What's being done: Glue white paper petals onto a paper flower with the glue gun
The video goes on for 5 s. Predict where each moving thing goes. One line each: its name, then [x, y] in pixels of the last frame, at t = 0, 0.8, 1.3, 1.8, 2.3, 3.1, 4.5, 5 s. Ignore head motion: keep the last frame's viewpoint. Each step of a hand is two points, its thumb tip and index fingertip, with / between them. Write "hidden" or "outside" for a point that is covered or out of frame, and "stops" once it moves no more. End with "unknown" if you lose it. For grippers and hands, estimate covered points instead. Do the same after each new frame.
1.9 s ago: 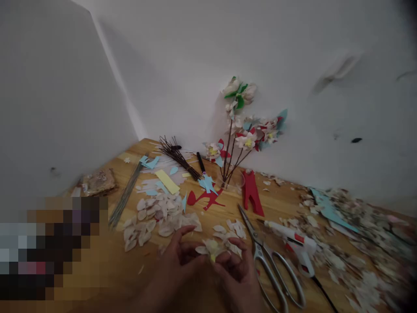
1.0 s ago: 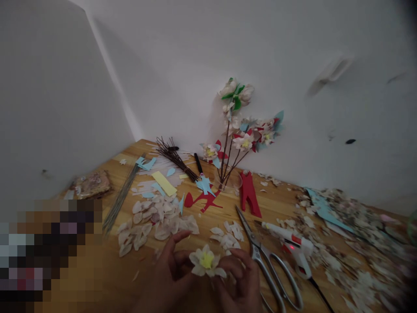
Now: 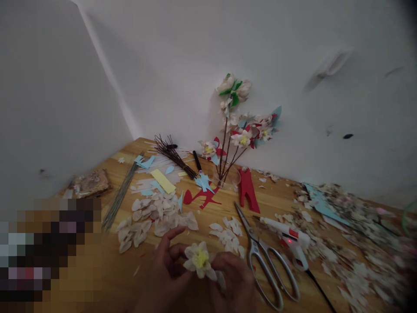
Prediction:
white paper flower with yellow center: [200, 259] [199, 254] [208, 243] [209, 241] [209, 242] [200, 262] [199, 276] [199, 276]
left hand: [198, 263]/[183, 229] [196, 258]/[181, 227] [197, 259]/[182, 225] [196, 268]/[184, 228] [197, 294]/[186, 225] [191, 248]/[182, 225] [183, 261]/[187, 233] [193, 255]/[191, 233]

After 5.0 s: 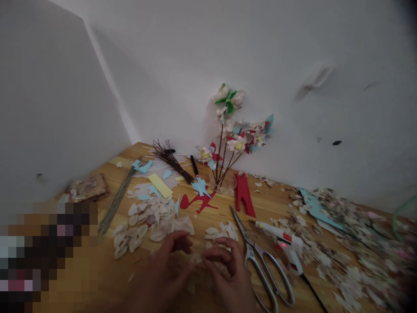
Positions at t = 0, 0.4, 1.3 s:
left hand: [188, 260]/[187, 237] [187, 256]/[189, 236] [191, 248]/[184, 228]
right hand: [209, 257]/[216, 243] [223, 248]/[224, 239] [206, 266]/[206, 257]

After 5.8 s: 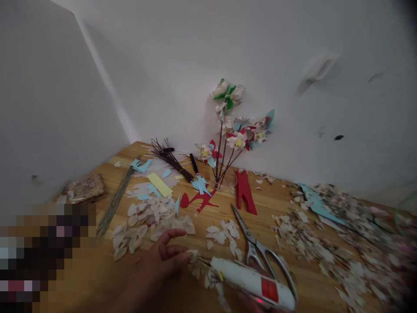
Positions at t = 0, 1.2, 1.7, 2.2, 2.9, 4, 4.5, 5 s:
white paper flower with yellow center: [197, 270] [197, 270] [197, 270] [197, 270] [197, 270] [218, 274] [218, 269] [212, 292]
white paper petal: [193, 256] [193, 258] [192, 259] [184, 247] [184, 245] [187, 245] [188, 247] [192, 258]
white glue gun with red trigger: hidden hidden [288, 244] [288, 238] [283, 236] [286, 238] stops
left hand: [191, 252]/[183, 234] [192, 254]/[185, 234] [187, 252]/[185, 235] [182, 242]/[180, 226] [182, 238]/[179, 224] [185, 239]/[179, 226] [186, 240]/[180, 229] [187, 250]/[183, 235]

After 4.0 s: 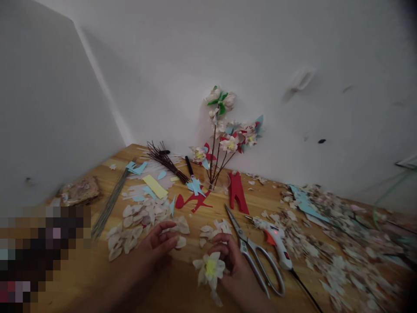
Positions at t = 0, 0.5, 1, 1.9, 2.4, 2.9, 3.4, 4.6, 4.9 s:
white paper flower with yellow center: [210, 269] [210, 264] [204, 285] [212, 253] [201, 288] hidden hidden [206, 281] [206, 278]
white paper petal: [181, 243] [182, 245] [186, 255] [184, 252] [189, 266] hidden hidden hidden hidden
left hand: [179, 237]/[174, 225] [180, 239]/[175, 229] [181, 247]/[178, 233] [181, 243]/[178, 233] [179, 261]/[185, 246] unknown
right hand: [208, 271]/[212, 244] [208, 270]/[214, 242] [213, 283]/[204, 268] [203, 263]/[219, 245] [208, 287]/[198, 276] [206, 292]/[195, 283] [202, 295]/[195, 284] [207, 279]/[223, 254] [205, 279]/[222, 248]

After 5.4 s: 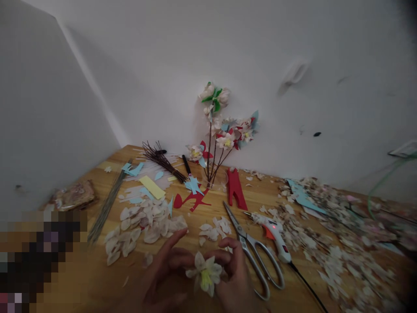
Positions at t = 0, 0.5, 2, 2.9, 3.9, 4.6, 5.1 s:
white paper flower with yellow center: [205, 275] [206, 272] [205, 274] [201, 290] [200, 300] [204, 274] [203, 276]
left hand: [182, 294]/[182, 230] [181, 299]/[184, 231] [180, 285]/[183, 228] [195, 285]/[181, 221] [192, 291]/[185, 228] [180, 286]/[183, 228] [180, 296]/[186, 234]

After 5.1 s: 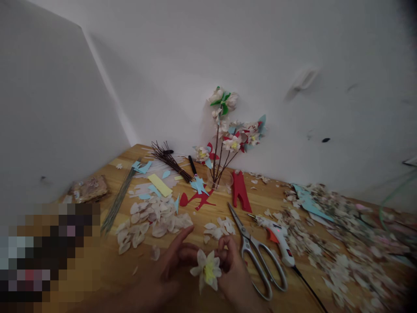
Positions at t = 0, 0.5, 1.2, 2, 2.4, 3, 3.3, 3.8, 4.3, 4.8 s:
white paper flower with yellow center: [208, 270] [214, 257] [215, 253] [201, 262] [203, 261] [201, 262] [202, 260] [201, 260] [202, 258] [194, 247]
left hand: [186, 286]/[192, 230] [184, 282]/[192, 226] [180, 284]/[190, 226] [192, 248]/[185, 225] [191, 251]/[182, 225] [191, 248]/[182, 229] [190, 246]/[181, 229] [184, 241]/[177, 231] [189, 248]/[184, 234] [181, 235]/[174, 221]
right hand: [197, 268]/[220, 254] [207, 256]/[228, 248] [213, 254]/[228, 244] [206, 267]/[209, 247] [206, 265]/[212, 246] [205, 264]/[214, 245] [205, 262]/[214, 246] [206, 263]/[214, 244] [207, 263]/[213, 245] [215, 253]/[216, 243]

